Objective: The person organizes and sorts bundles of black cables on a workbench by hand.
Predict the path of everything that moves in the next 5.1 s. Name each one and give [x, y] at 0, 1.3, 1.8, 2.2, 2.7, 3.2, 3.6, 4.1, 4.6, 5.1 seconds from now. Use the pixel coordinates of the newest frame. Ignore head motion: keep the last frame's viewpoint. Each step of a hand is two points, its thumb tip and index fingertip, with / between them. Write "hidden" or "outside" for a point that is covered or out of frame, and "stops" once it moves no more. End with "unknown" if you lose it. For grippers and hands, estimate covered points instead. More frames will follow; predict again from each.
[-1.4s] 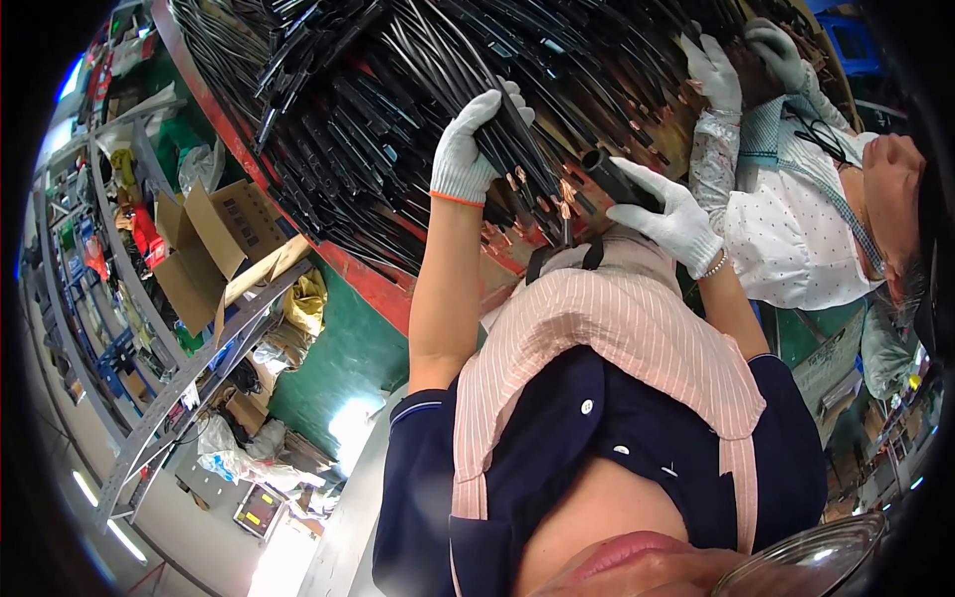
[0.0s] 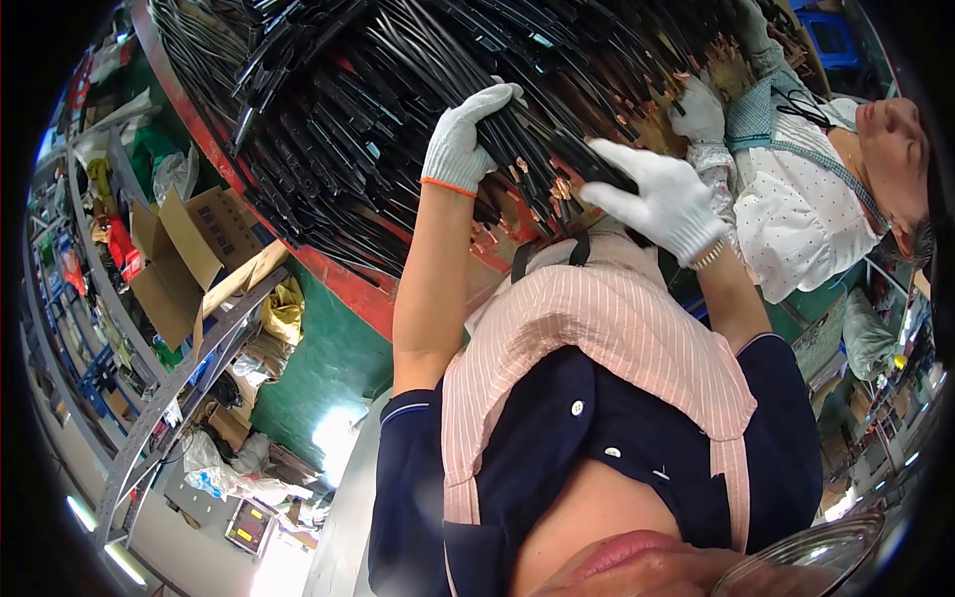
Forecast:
bundle of black cables: [492, 127] [453, 113] [471, 104] [483, 97] [478, 111] [439, 116] [474, 128] [480, 124] [471, 127] [481, 116]
black plastic handle sleeve: hidden hidden [355, 28] [266, 31] [279, 40] [608, 88] [614, 208] [622, 220] [611, 195] [563, 158]
black plastic handle sleeve: hidden hidden hidden [273, 8] outside [643, 42] [652, 199] [661, 228] [663, 180] [608, 159]
left hand: [500, 90]/[509, 86] [489, 110]/[489, 104] [518, 123]/[519, 122] [532, 125]/[532, 121] [513, 116]/[511, 102] [458, 105]/[464, 88] [482, 96]/[491, 89] [495, 95]/[500, 93] [484, 102]/[492, 95] [503, 97]/[505, 91]
right hand: [592, 194]/[596, 152] [448, 43]/[428, 11] [377, 16]/outside [276, 33]/[277, 19] [300, 8]/outside [592, 61]/[568, 41] [629, 241]/[614, 185] [637, 263]/[632, 199] [635, 211]/[611, 177] [583, 189]/[578, 147]

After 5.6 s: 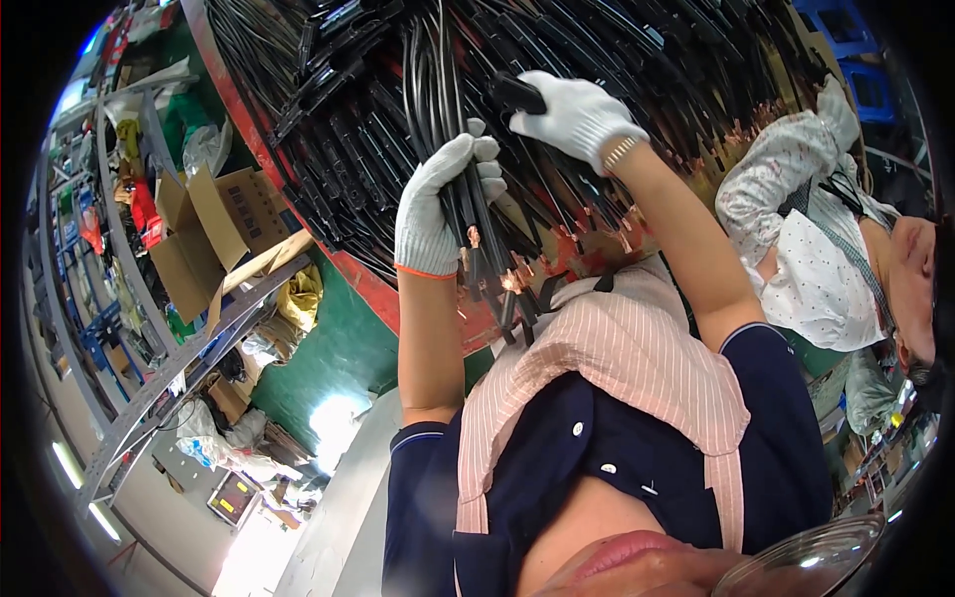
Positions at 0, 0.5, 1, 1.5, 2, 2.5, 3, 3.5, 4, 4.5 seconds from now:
bundle of black cables: [452, 164] [487, 173] [539, 164] [538, 163] [448, 177] [441, 176] [474, 169] [503, 149] [510, 158] [501, 164]
black plastic handle sleeve: [521, 94] [630, 119] [668, 279] [645, 256] [546, 157] [508, 145] hidden hidden hidden hidden
black plastic handle sleeve: hidden hidden hidden hidden hidden hidden hidden [343, 56] [356, 20] [395, 41]
black plastic handle sleeve: hidden hidden hidden hidden hidden hidden hidden hidden [359, 3] outside
left hand: [458, 142]/[477, 126] [500, 155]/[515, 139] [550, 139]/[560, 133] [548, 145]/[555, 136] [452, 150]/[468, 137] [449, 155]/[466, 142] [508, 178]/[509, 165] [550, 181]/[550, 183] [547, 186]/[552, 173] [515, 171]/[532, 165]
right hand: [516, 120]/[524, 90] [620, 107]/[605, 87] [674, 316]/[674, 278] [618, 249]/[625, 209] [532, 183]/[541, 153] [503, 165]/[527, 127] [459, 38]/[453, 15] [370, 46]/[371, 35] [373, 17]/outside [434, 10]/outside

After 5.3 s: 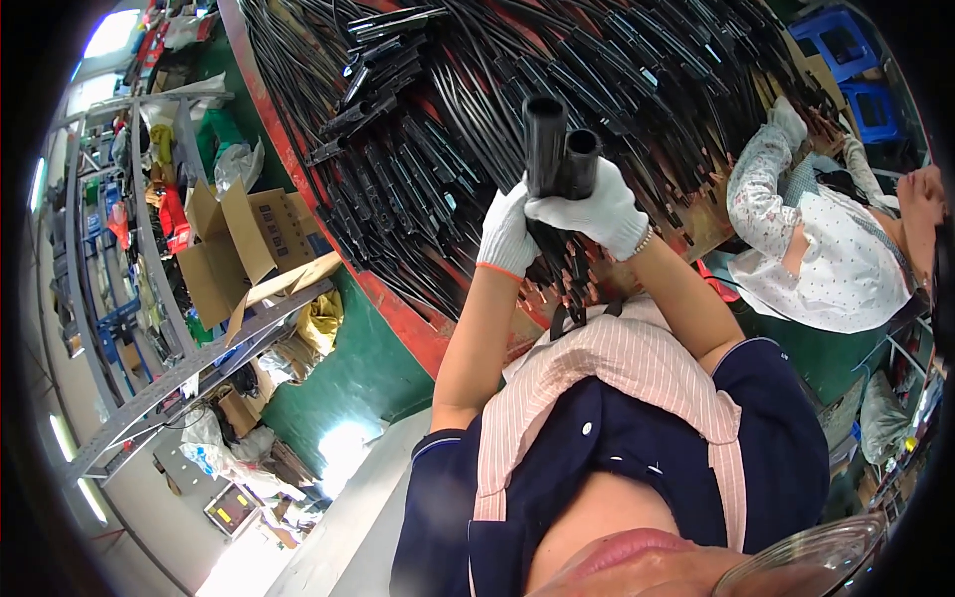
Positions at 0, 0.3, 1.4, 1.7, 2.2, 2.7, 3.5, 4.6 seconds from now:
bundle of black cables: [515, 179] [529, 192] [555, 176] [557, 182] [537, 186] [528, 188] [529, 172] [532, 189]
black plastic handle sleeve: [543, 149] [655, 162] [655, 244] [628, 221] [579, 129] [617, 157] [559, 108] hidden
black plastic handle sleeve: [579, 164] [681, 188] [704, 234] [671, 251] [618, 164] [639, 126] [599, 124] [682, 297]
left hand: [535, 173]/[542, 171] [533, 159]/[543, 160] [550, 149]/[555, 140] [562, 150]/[562, 144] [543, 165]/[551, 157] [511, 135]/[529, 135] [516, 125]/[524, 124] [531, 147]/[538, 145]
right hand: [544, 210]/[537, 162] [640, 221]/[639, 186] [677, 268]/[656, 244] [652, 270]/[657, 226] [617, 177]/[625, 152] [614, 150]/[612, 147] [585, 142]/[593, 112] [675, 321]/[680, 274]

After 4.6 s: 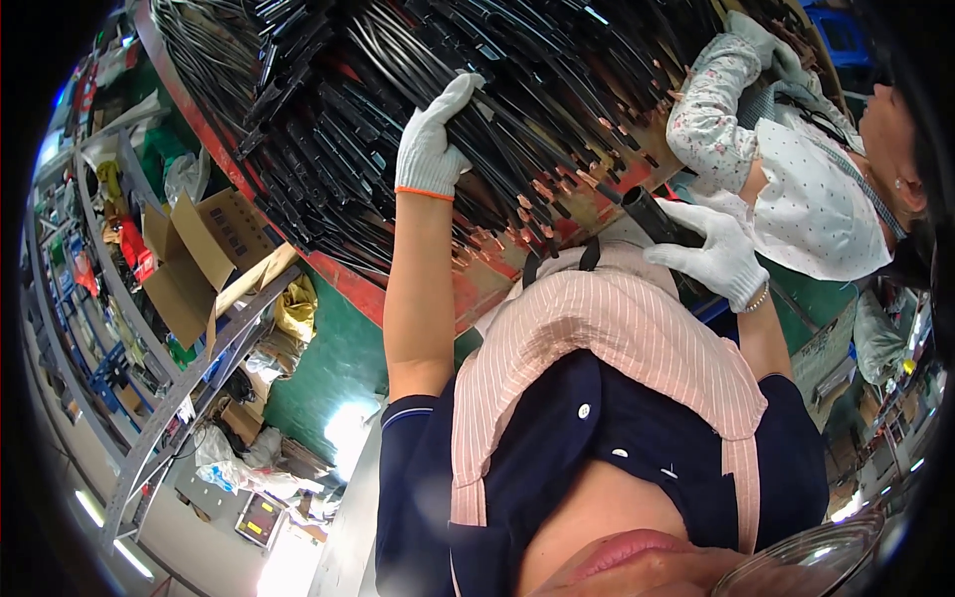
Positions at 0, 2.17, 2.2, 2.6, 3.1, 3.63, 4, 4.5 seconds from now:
bundle of black cables: [470, 127] [443, 129] [439, 132] [437, 120] [455, 109] [437, 125] [448, 131] [441, 160]
black plastic handle sleeve: [660, 227] [462, 57] [456, 55] hidden hidden hidden hidden hidden
black plastic handle sleeve: hidden hidden hidden hidden [327, 56] [308, 52] [402, 28] [596, 181]
black plastic handle sleeve: hidden hidden hidden hidden hidden hidden outside [588, 222]
left hand: [461, 81]/[470, 78] [436, 93]/[452, 87] [437, 92]/[452, 87] [456, 109]/[464, 101] [485, 114]/[489, 109] [464, 127]/[468, 121] [447, 124]/[454, 112] [430, 123]/[441, 113]
right hand: [655, 255]/[654, 201] [467, 68]/[472, 50] [461, 73]/[467, 37] [459, 36]/[451, 4] [346, 30]/[333, 24] [331, 56]/[313, 44] [454, 27]/outside [580, 223]/[592, 210]

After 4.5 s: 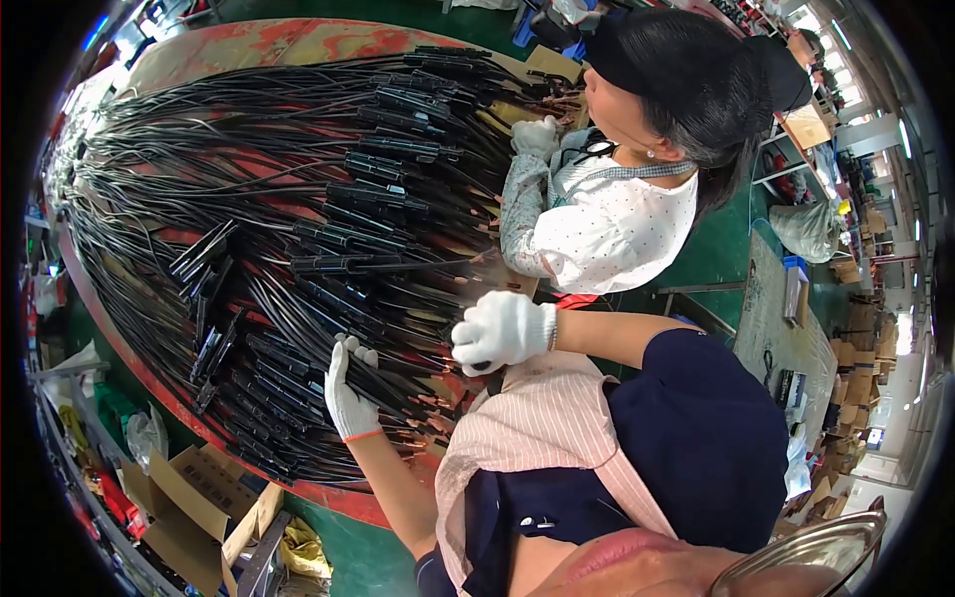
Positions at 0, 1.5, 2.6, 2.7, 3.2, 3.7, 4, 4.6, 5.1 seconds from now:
bundle of black cables: [358, 373] [352, 380] [367, 330] [371, 330] [359, 350] [357, 361] [366, 363] [354, 380] [349, 360]
black plastic handle sleeve: [466, 331] [434, 366] [522, 358] [524, 360] [485, 365] [445, 350] [381, 332] hidden hidden
black plastic handle sleeve: [477, 363] [470, 366] [547, 333] [551, 339] [517, 337] [479, 328] [402, 311] [381, 260] [471, 346]
left hand: [338, 348]/[341, 338] [325, 362]/[338, 345] [361, 302]/[353, 300] [361, 304]/[354, 300] [348, 331]/[349, 312] [348, 332]/[344, 316] [343, 332]/[352, 324] [341, 358]/[349, 348] [330, 334]/[339, 325]
right hand: [473, 367]/[474, 353] [471, 397]/[440, 353] [553, 370]/[524, 345] [554, 377]/[526, 351] [510, 379]/[489, 351] [475, 367]/[463, 340] [399, 342]/[388, 314] [335, 221]/[325, 225] [458, 339]/[448, 341]

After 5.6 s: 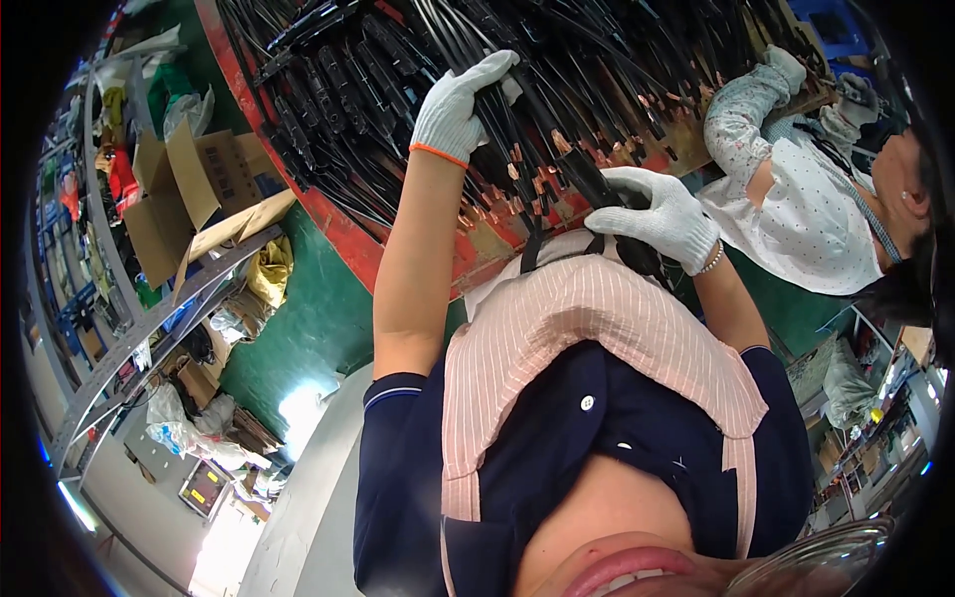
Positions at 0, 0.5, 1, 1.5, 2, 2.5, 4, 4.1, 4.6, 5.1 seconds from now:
bundle of black cables: [489, 101] [426, 107] [401, 104] [470, 107] [461, 87] [449, 106] [435, 112] [447, 104] [481, 96] [477, 101]
black plastic handle sleeve: [597, 191] [548, 142] hidden hidden hidden hidden hidden hidden hidden hidden
black plastic handle sleeve: hidden hidden hidden [350, 0] outside [592, 109] [526, 186] [579, 146] [618, 221] [607, 198]
black plastic handle sleeve: hidden hidden hidden outside outside [576, 30] [559, 185] [604, 154] [660, 238] [649, 223]
left hand: [503, 59]/[507, 60] [436, 77]/[445, 79] [416, 81]/[432, 84] [501, 118]/[504, 117] [494, 105]/[498, 102] [429, 78]/[465, 79] [438, 73]/[453, 67] [449, 68]/[463, 61] [486, 55]/[500, 60] [487, 57]/[497, 60]
right hand: [598, 223]/[598, 183] [518, 120]/[533, 95] [428, 20]/[440, 6] outside outside [605, 46]/[619, 12] [553, 212]/[550, 177] [576, 189]/[575, 153] [643, 263]/[634, 206] [626, 247]/[624, 189]

